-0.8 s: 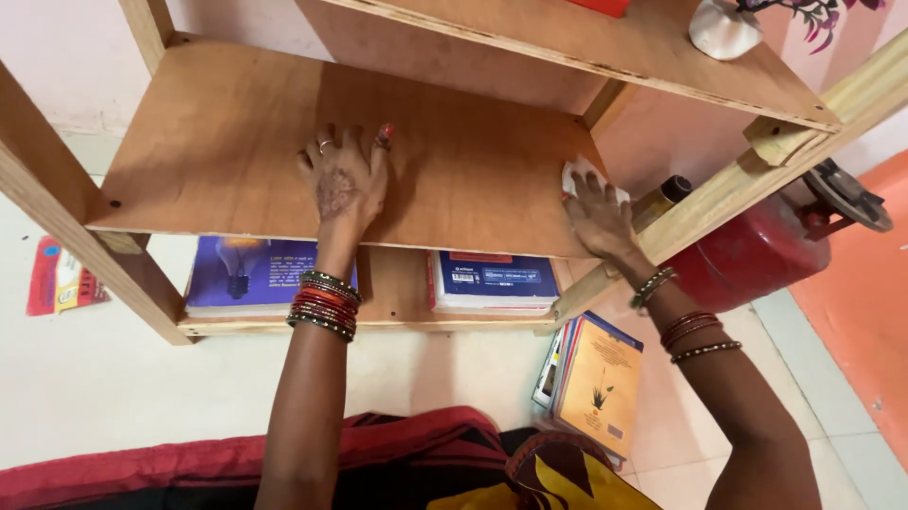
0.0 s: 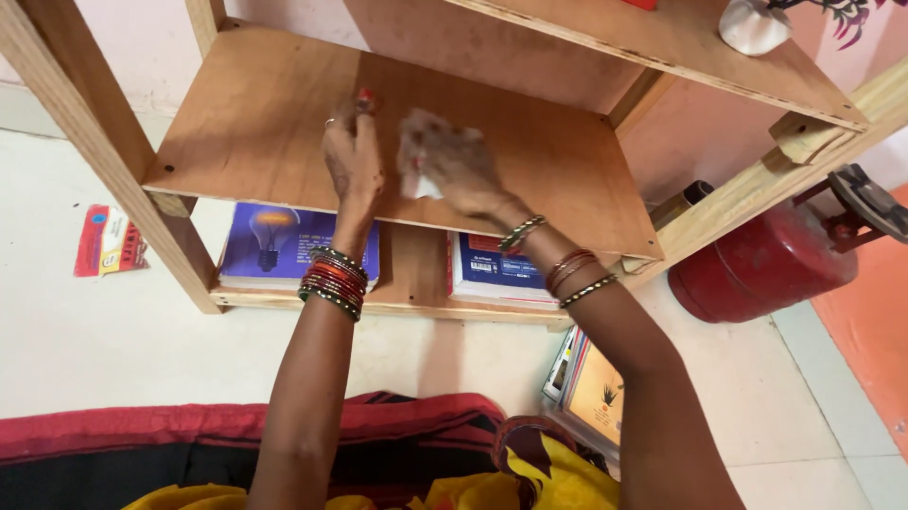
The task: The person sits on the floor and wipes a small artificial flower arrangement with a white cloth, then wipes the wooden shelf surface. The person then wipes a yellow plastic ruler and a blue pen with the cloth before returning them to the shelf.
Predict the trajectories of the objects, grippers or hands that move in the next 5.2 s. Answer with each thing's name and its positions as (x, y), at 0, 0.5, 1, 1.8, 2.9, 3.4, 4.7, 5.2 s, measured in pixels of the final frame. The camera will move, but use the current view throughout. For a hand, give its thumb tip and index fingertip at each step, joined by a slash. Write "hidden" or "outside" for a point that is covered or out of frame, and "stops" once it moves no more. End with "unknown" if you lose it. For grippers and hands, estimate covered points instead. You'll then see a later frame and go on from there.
white cloth: (433, 156) (401, 161) (247, 140) (377, 120) (445, 180) (455, 208) (263, 63) (362, 86)
left hand: (365, 102)/(371, 100) (420, 159)/(407, 123) (287, 131)/(256, 93) (394, 141)/(391, 115) (448, 189)/(460, 163) (463, 210)/(473, 176) (292, 67)/(267, 31) (385, 94)/(376, 63)
right hand: (423, 163)/(420, 138) (469, 149)/(480, 121) (481, 161)/(493, 126) (485, 165)/(497, 133) (526, 148)/(537, 123) (511, 156)/(516, 144) (510, 161)/(515, 144) (510, 166)/(514, 145)

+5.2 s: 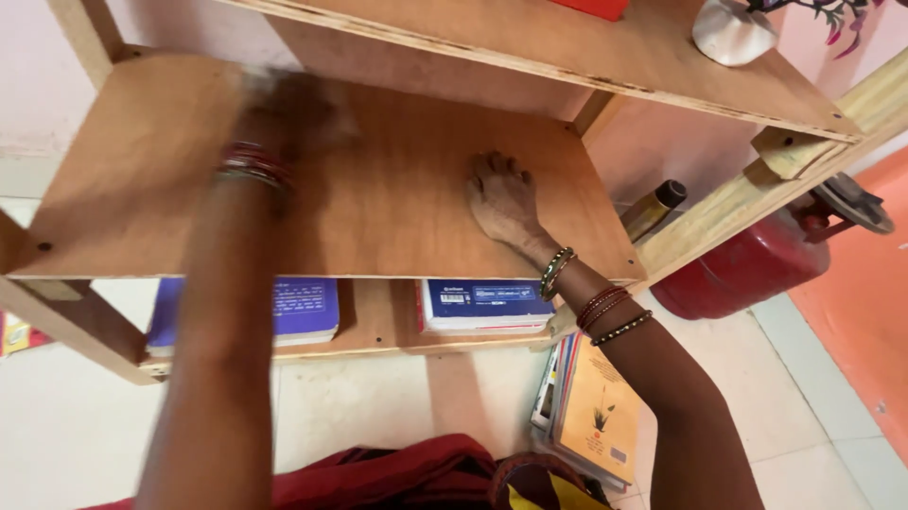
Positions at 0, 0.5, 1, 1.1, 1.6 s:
white cloth: (295, 108) (314, 114) (391, 198) (391, 198) (378, 205)
left hand: (326, 110)/(313, 76) (349, 118)/(331, 91) (362, 169)/(355, 134) (315, 159)/(303, 125) (283, 146)/(262, 109)
right hand: (471, 182)/(474, 159) (467, 181)/(473, 163) (454, 156)/(458, 131) (403, 169)/(408, 134) (347, 205)/(335, 164)

